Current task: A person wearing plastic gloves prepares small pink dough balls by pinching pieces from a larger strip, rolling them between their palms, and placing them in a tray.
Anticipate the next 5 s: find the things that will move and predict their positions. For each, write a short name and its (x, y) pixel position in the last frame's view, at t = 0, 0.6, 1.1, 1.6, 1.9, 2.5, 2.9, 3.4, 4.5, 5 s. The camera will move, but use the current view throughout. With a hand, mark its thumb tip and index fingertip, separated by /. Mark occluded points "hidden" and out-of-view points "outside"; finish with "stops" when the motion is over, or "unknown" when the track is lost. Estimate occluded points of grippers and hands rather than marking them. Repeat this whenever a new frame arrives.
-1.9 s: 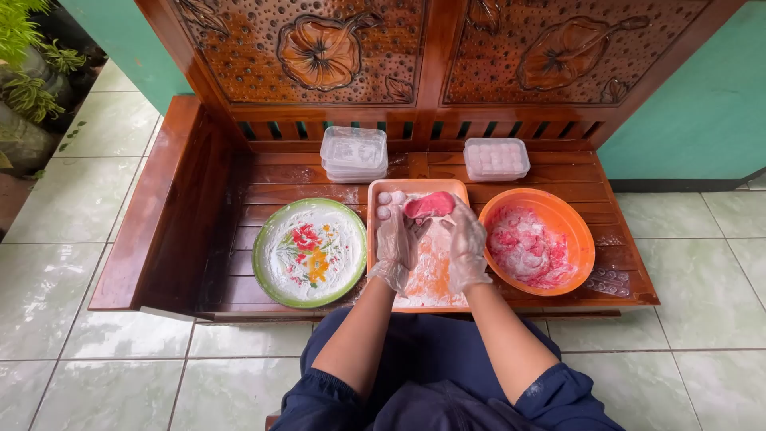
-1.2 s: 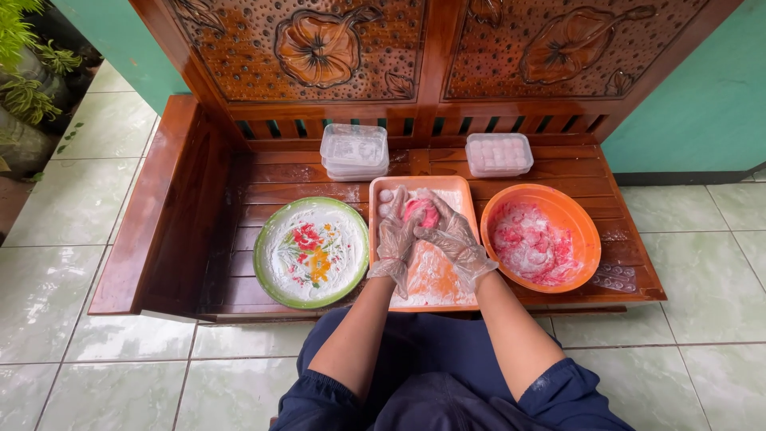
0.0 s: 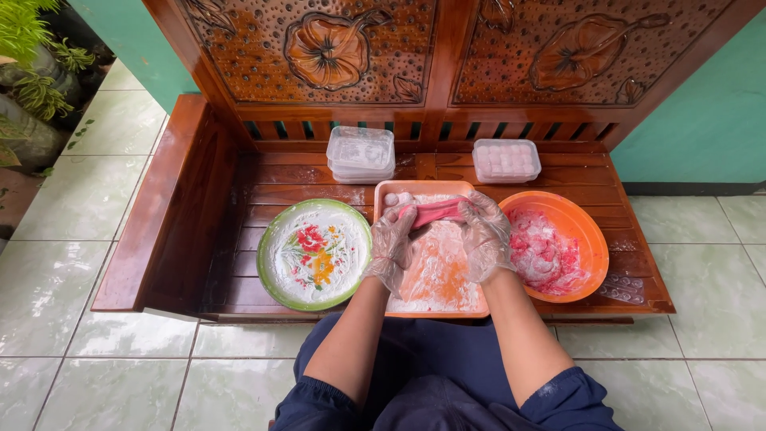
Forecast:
pink dough strip: (436, 212) (438, 210) (430, 203) (428, 207) (432, 215) (431, 217) (433, 215) (435, 213) (417, 210) (434, 216)
left hand: (413, 205)/(410, 203) (396, 205)/(405, 208) (393, 207)/(419, 193) (418, 204)/(423, 194) (439, 216)/(432, 207) (423, 210)/(416, 208) (412, 205)/(411, 205) (398, 202)/(400, 202) (425, 210)/(416, 204) (430, 214)/(424, 205)
right hand: (458, 202)/(467, 192) (478, 200)/(479, 196) (455, 196)/(463, 179) (424, 223)/(453, 188) (419, 218)/(430, 201) (445, 207)/(446, 210) (460, 206)/(459, 211) (470, 204)/(467, 212) (423, 223)/(459, 185) (428, 207)/(432, 216)

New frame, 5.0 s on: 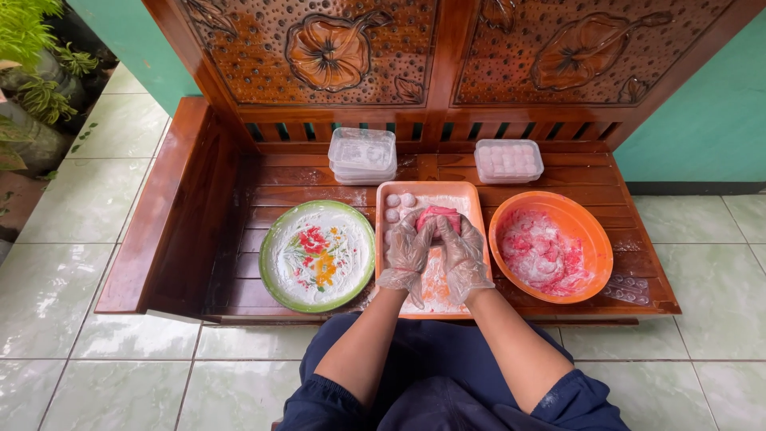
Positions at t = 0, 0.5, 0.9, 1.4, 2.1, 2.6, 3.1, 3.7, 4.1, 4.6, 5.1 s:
pink dough strip: (438, 219) (435, 220) (432, 219) (434, 214) (429, 205) (429, 213) (436, 222) (435, 219) (434, 217) (435, 213) (445, 207)
left hand: (434, 217)/(427, 208) (420, 212)/(414, 212) (409, 205)/(411, 209) (394, 207)/(397, 210) (388, 205)/(401, 196) (427, 208)/(420, 195) (432, 219)/(426, 212) (416, 209)/(414, 206) (402, 206)/(402, 204) (389, 211)/(396, 215) (398, 201)/(426, 196)
right hand: (432, 211)/(436, 219) (444, 208)/(450, 218) (456, 210)/(460, 220) (469, 204)/(466, 217) (457, 212)/(466, 194) (417, 231)/(456, 185) (441, 222)/(452, 201) (453, 216)/(463, 198) (459, 212)/(466, 197) (469, 207)/(468, 201) (460, 213)/(472, 190)

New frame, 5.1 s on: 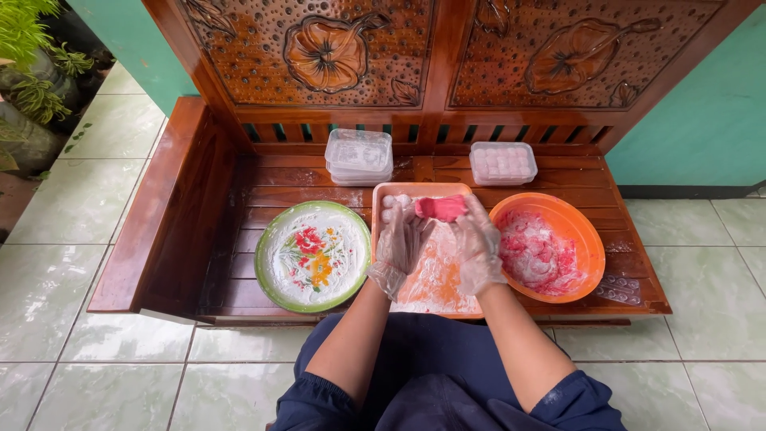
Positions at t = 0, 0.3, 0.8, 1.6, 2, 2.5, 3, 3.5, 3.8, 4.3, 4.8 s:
pink dough strip: (440, 208) (417, 211) (434, 219) (428, 216) (427, 214) (429, 211) (440, 208) (426, 207) (423, 210) (439, 220) (433, 220)
left hand: (394, 202)/(422, 198) (426, 215)/(414, 200) (437, 218)/(435, 207) (428, 212)/(418, 208) (415, 208)/(409, 207) (401, 202)/(399, 206) (400, 204)/(402, 208) (436, 216)/(415, 197) (424, 213)/(411, 201) (431, 221)/(423, 211) (415, 213)/(410, 210)
right hand: (456, 215)/(467, 192) (430, 232)/(423, 206) (428, 232)/(444, 200) (437, 220)/(443, 206) (448, 218)/(452, 206) (465, 214)/(471, 203) (476, 204)/(479, 200) (433, 218)/(443, 194) (437, 225)/(450, 198) (434, 228)/(447, 209) (443, 226)/(453, 211)

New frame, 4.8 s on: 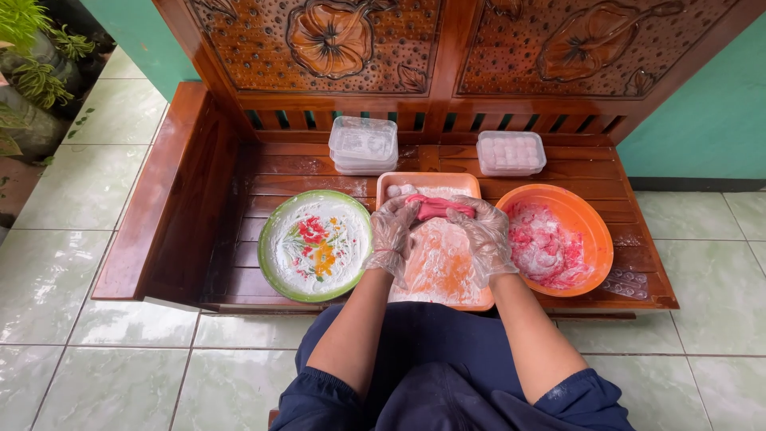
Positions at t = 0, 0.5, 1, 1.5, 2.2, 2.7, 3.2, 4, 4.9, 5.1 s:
pink dough strip: (437, 208) (432, 207) (434, 205) (438, 199) (429, 206) (442, 219) (438, 219) (436, 216) (447, 194) (444, 189)
left hand: (418, 201)/(413, 198) (413, 198)/(406, 194) (396, 196)/(397, 191) (390, 196)/(400, 199) (432, 206)/(415, 197) (441, 219)/(435, 210) (426, 216)/(420, 212) (411, 208)/(406, 208) (404, 198)/(408, 199) (424, 194)/(423, 188)
right hand: (446, 215)/(457, 200) (453, 210)/(463, 198) (466, 202)/(469, 195) (479, 195)/(472, 201) (436, 217)/(455, 185) (434, 232)/(440, 210) (447, 226)/(452, 211) (458, 223)/(463, 209) (508, 188)/(488, 185) (503, 213)/(471, 201)

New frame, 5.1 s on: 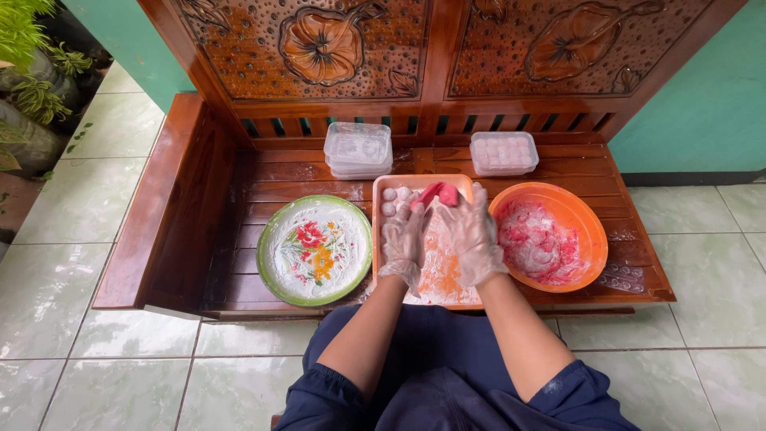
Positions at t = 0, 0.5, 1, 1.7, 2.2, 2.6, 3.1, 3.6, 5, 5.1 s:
pink dough strip: (438, 194) (427, 207) (438, 222) (431, 218) (432, 214) (435, 204) (438, 193) (428, 201) (436, 200) (434, 198)
left hand: (418, 199)/(417, 193) (418, 208)/(407, 195) (440, 219)/(436, 206) (409, 212)/(407, 206) (403, 205)/(404, 203) (393, 203)/(398, 207) (415, 207)/(424, 201) (433, 206)/(420, 193) (400, 196)/(399, 196) (397, 193)/(397, 191)
right hand: (497, 215)/(465, 205) (442, 211)/(452, 182) (423, 232)/(430, 212) (445, 221)/(450, 209) (458, 220)/(464, 208) (473, 197)/(472, 192) (477, 180)/(462, 183) (431, 213)/(456, 182) (477, 192)/(488, 182) (478, 192)/(487, 183)

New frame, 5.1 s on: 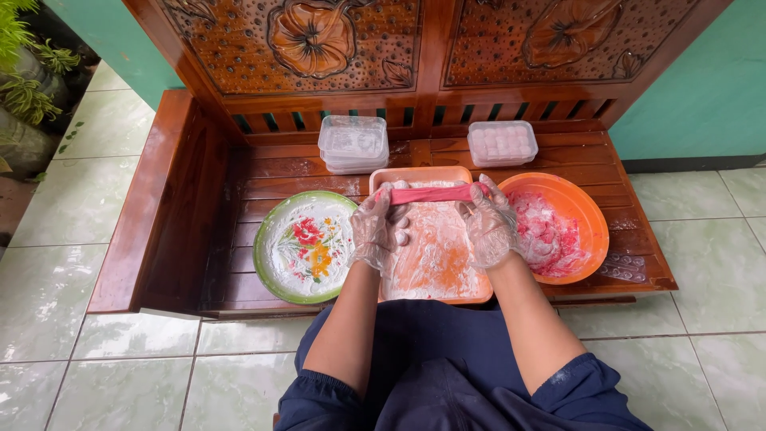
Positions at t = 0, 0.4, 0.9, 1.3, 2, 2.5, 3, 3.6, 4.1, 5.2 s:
pink dough strip: (430, 194) (427, 195) (434, 190) (414, 195) (437, 201) (438, 197) (437, 194) (440, 193) (423, 193) (430, 205)
left hand: (391, 190)/(391, 188) (373, 189)/(396, 187) (378, 193)/(399, 192) (423, 202)/(404, 188) (431, 202)/(424, 197) (409, 194)/(404, 189) (391, 189)/(396, 186) (381, 192)/(400, 189) (432, 199)/(419, 188) (415, 197)/(411, 197)
right hand: (475, 186)/(483, 176) (475, 185)/(476, 183) (498, 179)/(476, 178) (435, 195)/(435, 177) (437, 201)/(452, 180) (463, 190)/(473, 176) (484, 184)/(486, 177) (498, 184)/(484, 180) (446, 195)/(434, 182) (435, 206)/(446, 190)

